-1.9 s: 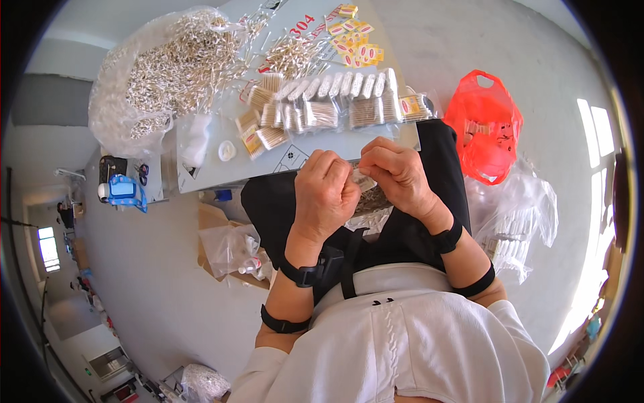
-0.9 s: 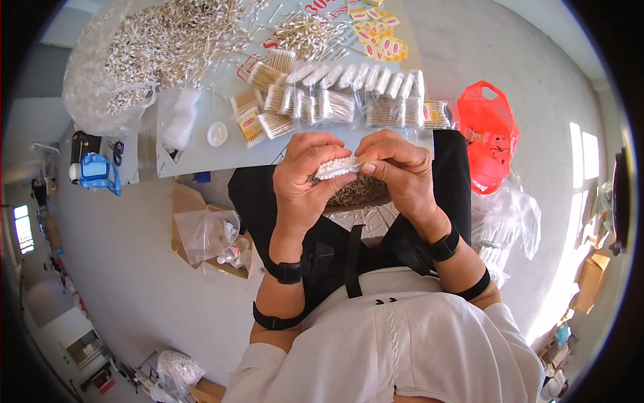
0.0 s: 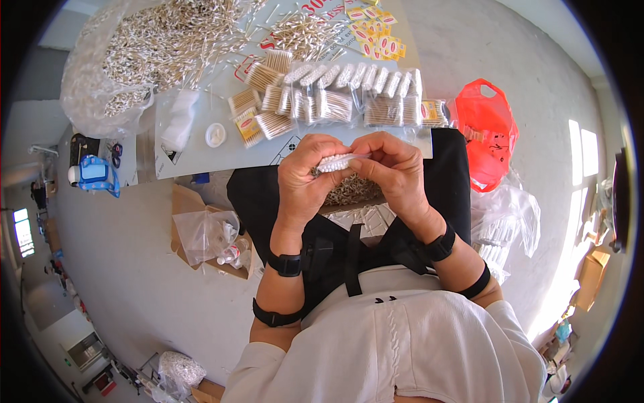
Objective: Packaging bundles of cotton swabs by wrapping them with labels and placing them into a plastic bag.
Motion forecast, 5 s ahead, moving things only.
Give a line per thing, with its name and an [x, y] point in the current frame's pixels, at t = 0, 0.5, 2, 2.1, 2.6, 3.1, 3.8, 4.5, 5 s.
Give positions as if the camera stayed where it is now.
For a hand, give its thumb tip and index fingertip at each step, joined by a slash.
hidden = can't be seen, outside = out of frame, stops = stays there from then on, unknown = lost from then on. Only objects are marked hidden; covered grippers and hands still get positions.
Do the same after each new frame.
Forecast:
cotton swab pack with yellow label: [336, 163] [347, 146] [340, 155] [336, 156] [314, 153] [322, 167] [263, 123] [286, 109] [309, 103]
left hand: [352, 170]/[346, 151] [342, 144]/[345, 137] [321, 159]/[319, 158] [323, 159]/[320, 157] [295, 159]/[289, 166] [318, 166]/[314, 159] [261, 125]/[253, 114] [272, 113]/[271, 103] [291, 104]/[288, 91]
right hand: [354, 163]/[358, 154] [356, 146]/[356, 143] [360, 151]/[362, 148] [354, 150]/[356, 147] [338, 153]/[338, 148] [321, 172]/[324, 168] [302, 132]/[299, 124] [287, 125]/[294, 129] [292, 130]/[294, 127]

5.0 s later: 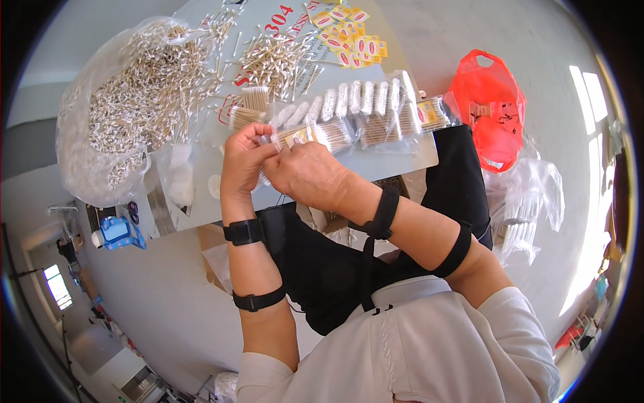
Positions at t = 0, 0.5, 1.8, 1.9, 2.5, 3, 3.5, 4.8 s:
cotton swab pack with yellow label: [297, 138] [318, 135] [351, 117] [352, 112] [351, 111] [350, 109] [375, 77] hidden
clear zip bag of swab packs: [347, 114] [351, 114] [351, 114] [350, 112] [318, 108] [359, 106] [360, 97] [350, 116]
left hand: [278, 144]/[272, 131] [287, 145]/[284, 140] [263, 137]/[268, 132] [264, 132]/[270, 130] [231, 99]/[260, 84] [329, 96]/[319, 68] [286, 93]/[264, 56] [355, 146]/[357, 132]
right hand: [285, 174]/[287, 171] [285, 182]/[287, 180] [312, 151]/[304, 147] [313, 148]/[304, 143] [336, 112]/[333, 105] [399, 122]/[413, 127] [408, 68]/[406, 56] [381, 85]/[384, 87]

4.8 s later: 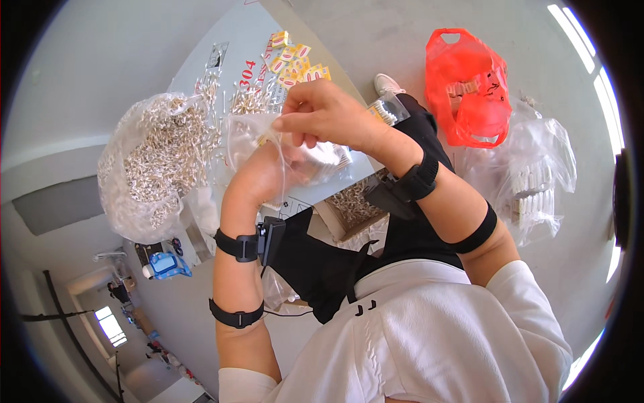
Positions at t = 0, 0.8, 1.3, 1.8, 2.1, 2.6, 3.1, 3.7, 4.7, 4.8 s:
cotton swab pack with yellow label: hidden [321, 138] [318, 144] [309, 146] [287, 138] [299, 136] [255, 150] [240, 169] [244, 177] [246, 179]
clear zip bag of swab packs: [287, 149] [285, 150] [288, 152] [293, 153] [289, 147] [300, 140] [297, 140] [299, 141] [299, 136] [300, 134]
left hand: [301, 168]/[303, 156] [311, 158]/[298, 129] [310, 167]/[298, 132] [296, 162]/[284, 145] [271, 150]/[270, 141] [279, 154]/[281, 147] [235, 163]/[238, 163] [278, 176]/[272, 166] [234, 174]/[233, 172] [235, 170]/[234, 170]
right hand: [288, 124]/[295, 123] [333, 161]/[331, 144] [325, 161]/[327, 152] [324, 157]/[321, 149] [314, 139]/[322, 132] [318, 105]/[321, 116] [336, 116]/[331, 110] [333, 118]/[340, 120] [338, 117]/[337, 114] [338, 117]/[339, 115]

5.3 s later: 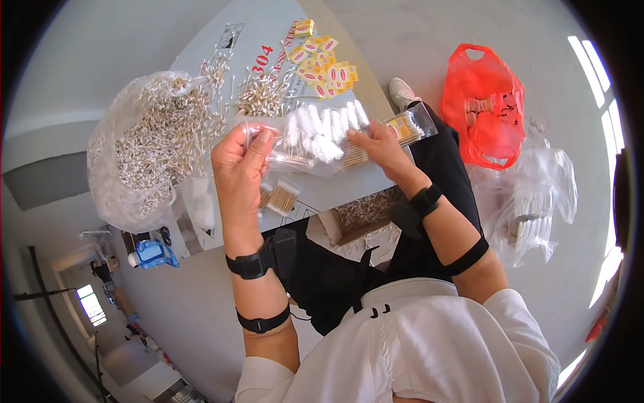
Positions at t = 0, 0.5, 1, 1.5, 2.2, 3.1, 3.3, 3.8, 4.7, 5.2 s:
clear zip bag of swab packs: [307, 138] [298, 138] [304, 145] [301, 142] [302, 127] [296, 131] [292, 134] [292, 137] [300, 130] [298, 133]
cotton swab pack with yellow label: hidden hidden hidden hidden [282, 103] [278, 104] [276, 110] [229, 135] [219, 141] [219, 141]
left hand: [269, 133]/[272, 133] [334, 156]/[336, 131] [299, 151]/[300, 130] [305, 154]/[299, 155] [289, 138]/[289, 120] [298, 156]/[296, 116] [290, 154]/[284, 121] [229, 142]/[212, 133] [325, 157]/[296, 106] [292, 158]/[281, 125]
right hand: [350, 134]/[350, 130] [310, 118]/[337, 116] [315, 112]/[335, 110] [305, 113]/[326, 122] [349, 143]/[350, 107] [327, 150]/[316, 103] [328, 148]/[319, 105] [331, 144]/[323, 106] stops

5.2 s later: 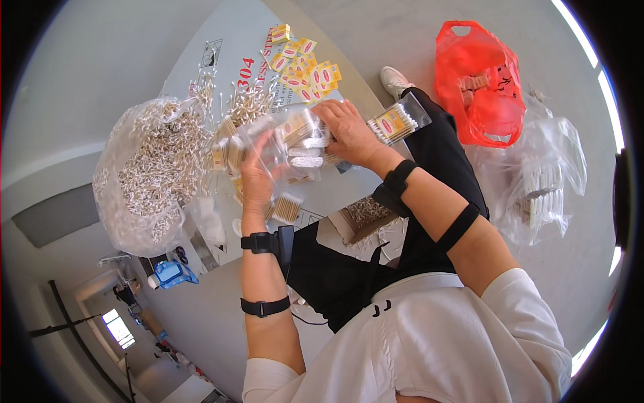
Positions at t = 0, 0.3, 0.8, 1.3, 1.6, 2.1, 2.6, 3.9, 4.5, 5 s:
clear zip bag of swab packs: [292, 141] [292, 140] [287, 142] [297, 139] [298, 140] [283, 150] [252, 152] [280, 157] [250, 162] [286, 180]
left hand: [290, 166]/[274, 135] [310, 162]/[292, 121] [235, 165]/[228, 157] [299, 162]/[281, 120] [298, 147]/[290, 120] [254, 163]/[254, 157] [230, 160]/[227, 159] [321, 169]/[311, 163] [239, 193]/[239, 196] [284, 176]/[287, 168]
right hand: [328, 144]/[315, 112] [325, 142]/[314, 114] [324, 143]/[316, 111] [331, 137]/[315, 112] [330, 136]/[316, 114] [322, 137]/[309, 120] [269, 140]/[263, 134] [322, 126]/[318, 92] [245, 91]/[257, 88] [274, 151]/[260, 130]

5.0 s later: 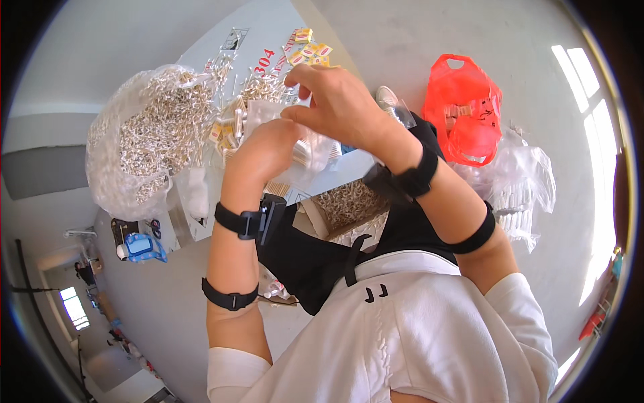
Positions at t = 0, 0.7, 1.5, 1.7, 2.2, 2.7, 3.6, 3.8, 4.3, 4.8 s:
clear zip bag of swab packs: [297, 141] [285, 139] [298, 147] [297, 147] [308, 143] [315, 144] [325, 143] [327, 143] [324, 142] [329, 139]
left hand: [291, 142]/[295, 137] [291, 135]/[293, 126] [308, 162]/[315, 151] [315, 156]/[321, 147] [318, 145]/[314, 140] [332, 151]/[335, 137] [337, 166]/[324, 144] [339, 169]/[328, 148] [335, 172]/[332, 140] [309, 138]/[312, 132]
right hand: [299, 108]/[293, 90] [308, 208]/[309, 196] [289, 207]/[293, 195] [287, 210]/[290, 198] [288, 217]/[278, 197] [286, 213]/[285, 199] [277, 199]/[292, 166] [270, 192]/[272, 174] [277, 184]/[275, 169] [284, 162]/[291, 152]

